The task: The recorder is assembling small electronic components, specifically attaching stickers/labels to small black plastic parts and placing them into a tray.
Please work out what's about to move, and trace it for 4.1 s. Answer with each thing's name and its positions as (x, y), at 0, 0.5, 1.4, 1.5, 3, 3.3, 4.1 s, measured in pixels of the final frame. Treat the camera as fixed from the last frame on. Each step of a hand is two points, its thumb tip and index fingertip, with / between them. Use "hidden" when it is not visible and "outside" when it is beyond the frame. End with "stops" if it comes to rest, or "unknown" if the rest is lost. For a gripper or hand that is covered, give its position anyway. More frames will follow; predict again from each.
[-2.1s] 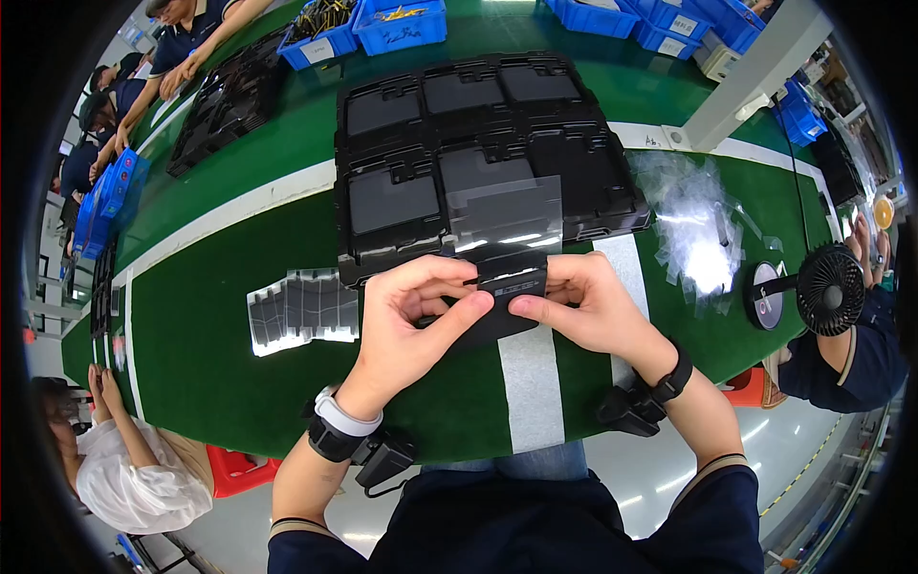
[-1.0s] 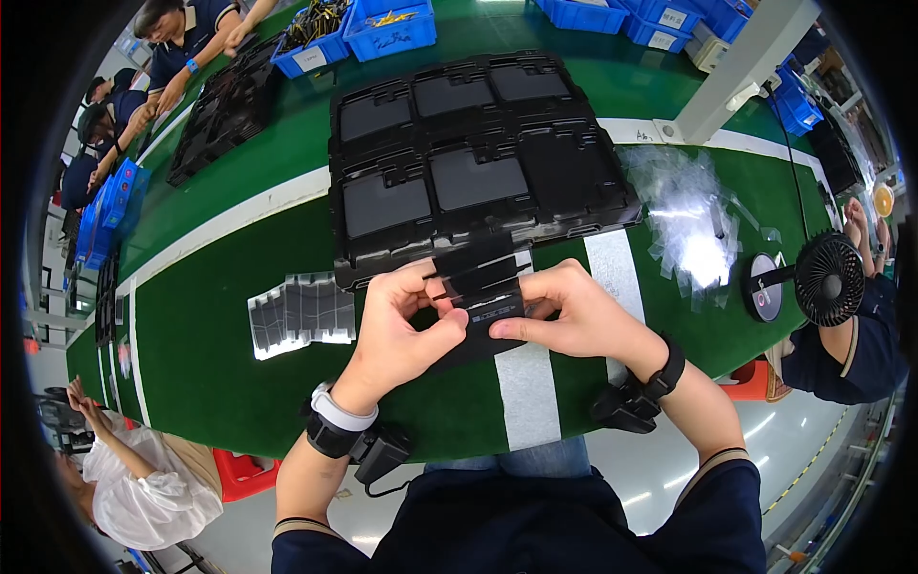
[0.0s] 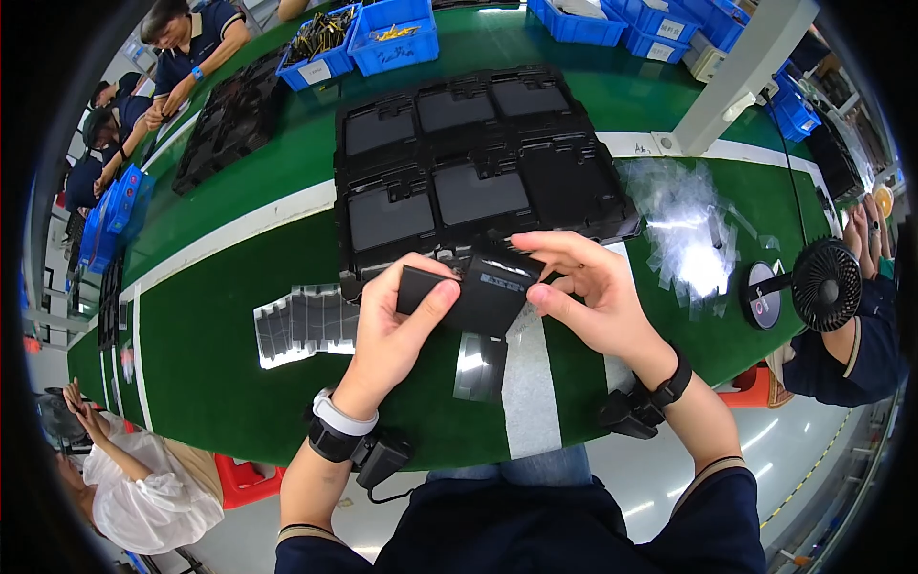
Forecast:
black L-shaped battery: (470, 301) (472, 312) (479, 344) (480, 344) (584, 179) (571, 184) (565, 175)
clear film with black stickers: (480, 367) (480, 367) (480, 367) (480, 367) (480, 367) (484, 361) (502, 308)
left hand: (455, 285)/(453, 282) (464, 296)/(460, 295) (479, 321)/(468, 324) (479, 321)/(467, 324) (481, 339)/(484, 310) (483, 353)/(489, 318) (486, 314)/(484, 299)
right hand: (526, 295)/(516, 238) (521, 306)/(491, 270) (513, 326)/(537, 327) (514, 332)/(533, 331) (605, 192)/(615, 173) (600, 196)/(614, 167) (521, 293)/(508, 281)

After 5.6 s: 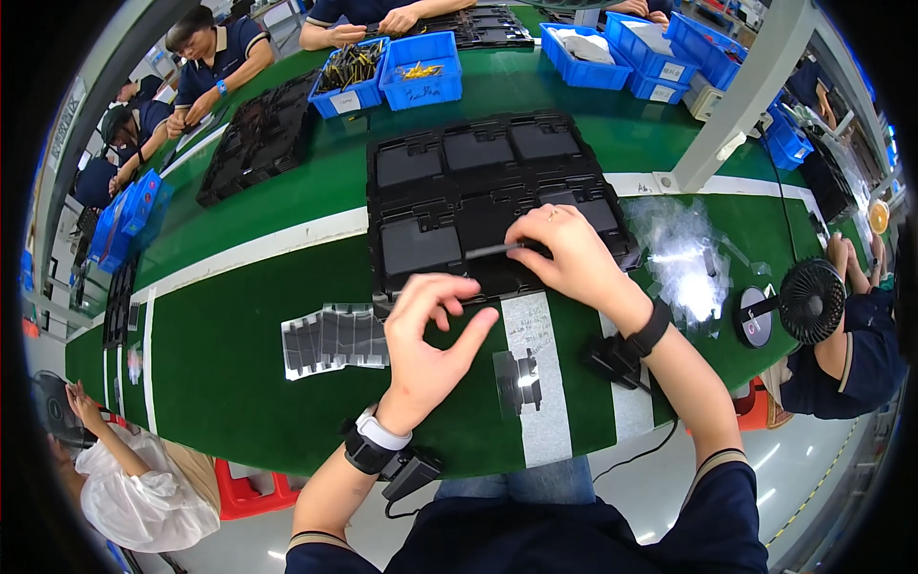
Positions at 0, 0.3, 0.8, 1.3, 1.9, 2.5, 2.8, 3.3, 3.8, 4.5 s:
black L-shaped battery: (493, 250) (502, 300) (498, 303) (499, 304) (519, 304) (542, 329) (566, 361) (592, 397) (581, 401) (582, 401)
left hand: (485, 314)/(473, 289) (481, 307)/(473, 282) (478, 310)/(477, 295) (479, 302)/(478, 291) (492, 310)/(495, 316) (503, 329)/(510, 337) (515, 348)/(518, 328) (520, 390)/(522, 361) stops
right hand: (515, 259)/(522, 238) (522, 306)/(521, 287) (518, 302)/(520, 287) (515, 296)/(516, 286) (522, 294)/(515, 252) (556, 302)/(527, 276) (575, 384)/(550, 308) (600, 434)/(576, 380) (587, 443)/(562, 392) (589, 444)/(562, 395)

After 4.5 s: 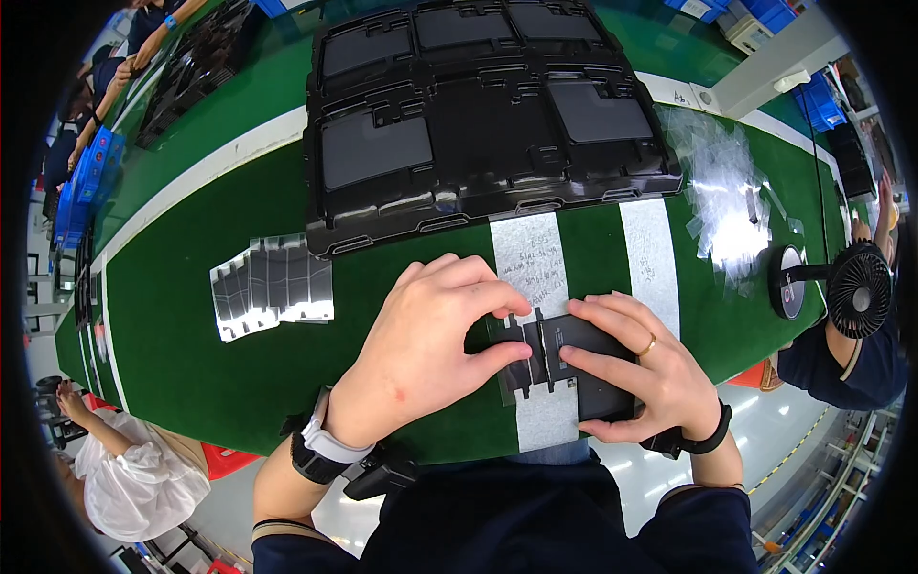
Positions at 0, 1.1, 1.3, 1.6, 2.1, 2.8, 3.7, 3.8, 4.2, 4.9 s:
black L-shaped battery: (594, 369) (483, 255) (487, 253) (498, 259) (504, 302) (510, 271) (495, 321) (492, 323) (529, 244) (489, 224)
clear film with black stickers: (524, 356) (502, 199) (502, 198) (515, 208) (530, 216) (546, 231) (511, 261) (511, 263) (617, 157) (577, 148)
left hand: (518, 351)/(520, 315) (469, 246)/(456, 220) (467, 245)/(454, 219) (477, 258)/(459, 224) (488, 289)/(480, 244) (484, 274)/(479, 263) (483, 300)/(458, 303) (483, 298)/(457, 302) (497, 279)/(498, 220) (456, 235)/(452, 218)
right hand: (595, 417)/(568, 357) (539, 240)/(530, 205) (548, 228)/(538, 207) (555, 233)/(548, 218) (552, 249)/(542, 234) (524, 288)/(520, 259) (518, 328)/(514, 303) (518, 326)/(514, 302) (556, 259)/(542, 216) (613, 195)/(608, 211)

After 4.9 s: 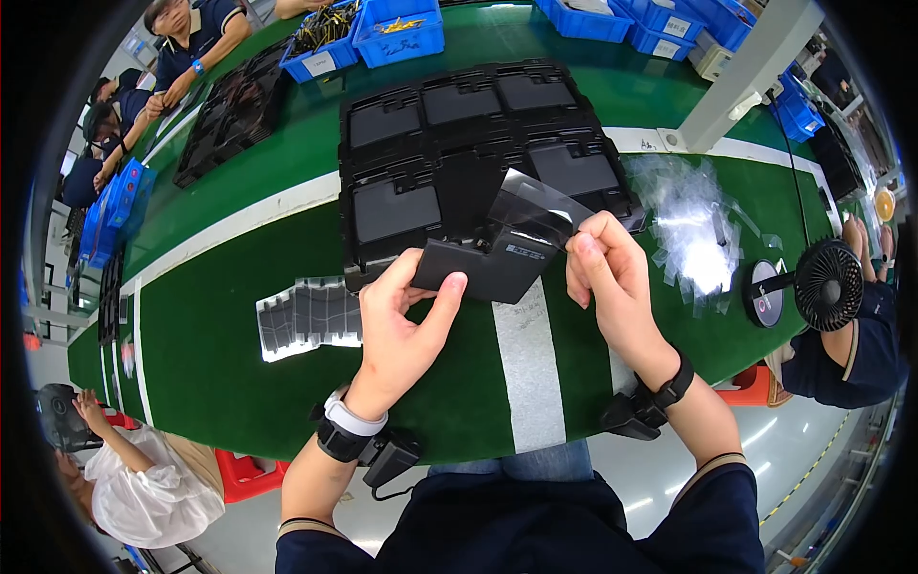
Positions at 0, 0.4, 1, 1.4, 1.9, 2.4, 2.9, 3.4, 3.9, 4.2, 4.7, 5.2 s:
black L-shaped battery: (485, 268) (464, 254) (485, 285) (482, 297) (483, 292) (487, 310) (479, 304) (523, 288) (519, 278) (501, 237) (486, 192) (484, 186)
clear film with black stickers: (536, 210) (486, 373) (485, 375) (485, 375) (485, 375) (485, 375) (485, 375) (485, 375) (485, 375) (485, 375) (487, 378) (493, 365)
left hand: (459, 277)/(456, 265) (439, 255)/(441, 240) (481, 289)/(465, 260) (482, 299)/(459, 280) (480, 291)/(455, 268) (490, 318)/(472, 298) (472, 298)/(459, 271) (466, 283)/(478, 271) (480, 289)/(480, 282) (464, 266)/(471, 251) (495, 348)/(506, 322) (495, 355)/(502, 326)
right hand: (578, 239)/(576, 252) (518, 342)/(531, 333) (536, 288)/(534, 242) (537, 303)/(515, 254) (542, 289)/(533, 264) (537, 295)/(551, 303) (542, 323)/(521, 294) (535, 280)/(531, 257) (531, 280)/(541, 232) (544, 245)/(556, 208) (527, 205)/(530, 188) (564, 213)/(525, 168)

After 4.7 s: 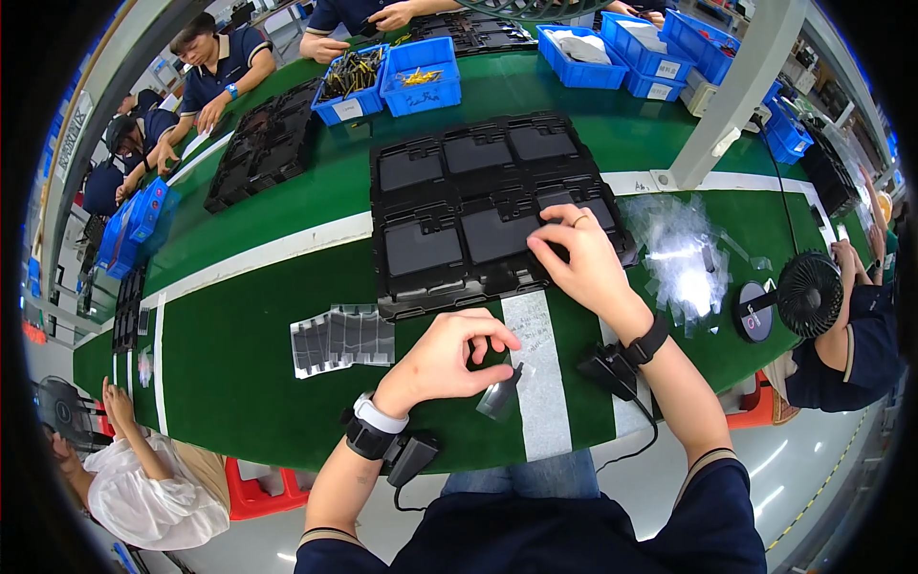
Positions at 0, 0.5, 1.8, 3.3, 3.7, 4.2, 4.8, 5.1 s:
black L-shaped battery: (420, 248) (420, 248) (420, 248) (420, 248) (420, 248) (414, 246) (474, 277) (496, 298)
clear film with black stickers: (501, 392) (505, 383) (506, 314) (518, 369) stops
left hand: (506, 370)/(516, 346) (506, 376)/(513, 350) (484, 320)/(486, 310) (474, 313)/(476, 300) (396, 271)/(387, 232) (395, 266)/(378, 225) (446, 287)/(434, 267) (482, 312)/(467, 294)
right hand: (533, 245)/(535, 230) (565, 251)/(531, 213) (499, 308)/(498, 304) (633, 201)/(608, 167) (624, 205)/(603, 167) (592, 213)/(584, 187) (519, 377)/(520, 359) (512, 314)/(516, 291)

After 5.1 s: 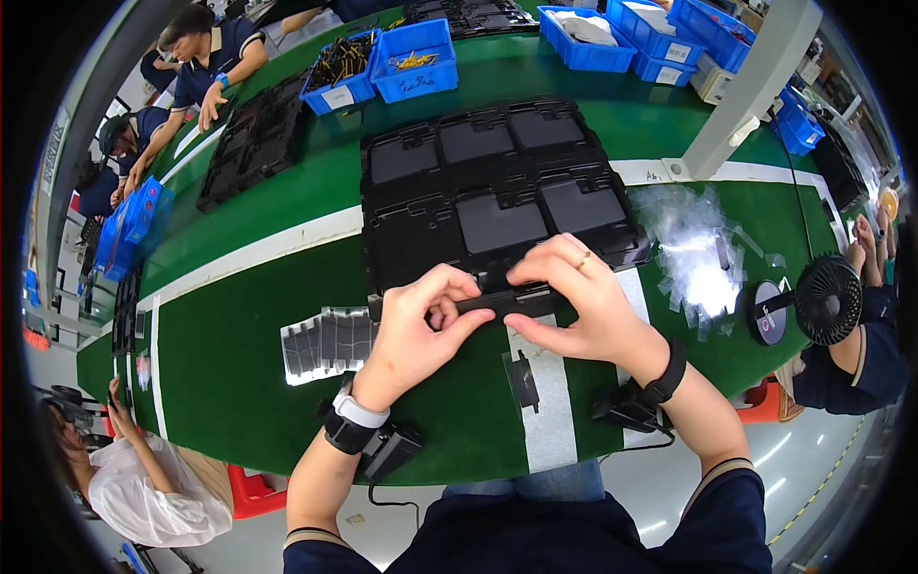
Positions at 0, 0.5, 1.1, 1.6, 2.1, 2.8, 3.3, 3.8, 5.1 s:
black L-shaped battery: (498, 301) (494, 303) (495, 307) (522, 312) (577, 380) (590, 409) (590, 409) (590, 400) (504, 341)
clear film with black stickers: (521, 382) (521, 382) (521, 382) (521, 382) (521, 382) (538, 394) (538, 393) (540, 380) (513, 297)
left hand: (483, 313)/(466, 293) (477, 297)/(475, 285) (475, 301)/(476, 289) (493, 315)/(496, 319) (523, 359)/(525, 335) (527, 397)/(529, 368) (528, 399)/(530, 370) (538, 395)/(525, 360) (483, 328)/(477, 301)
right hand: (515, 317)/(520, 293) (513, 301)/(514, 283) (513, 299)/(516, 290) (535, 301)/(518, 267) (585, 403)/(578, 333) (590, 460)/(566, 407) (593, 459)/(566, 403) (588, 450)/(569, 388) (546, 299)/(540, 298)

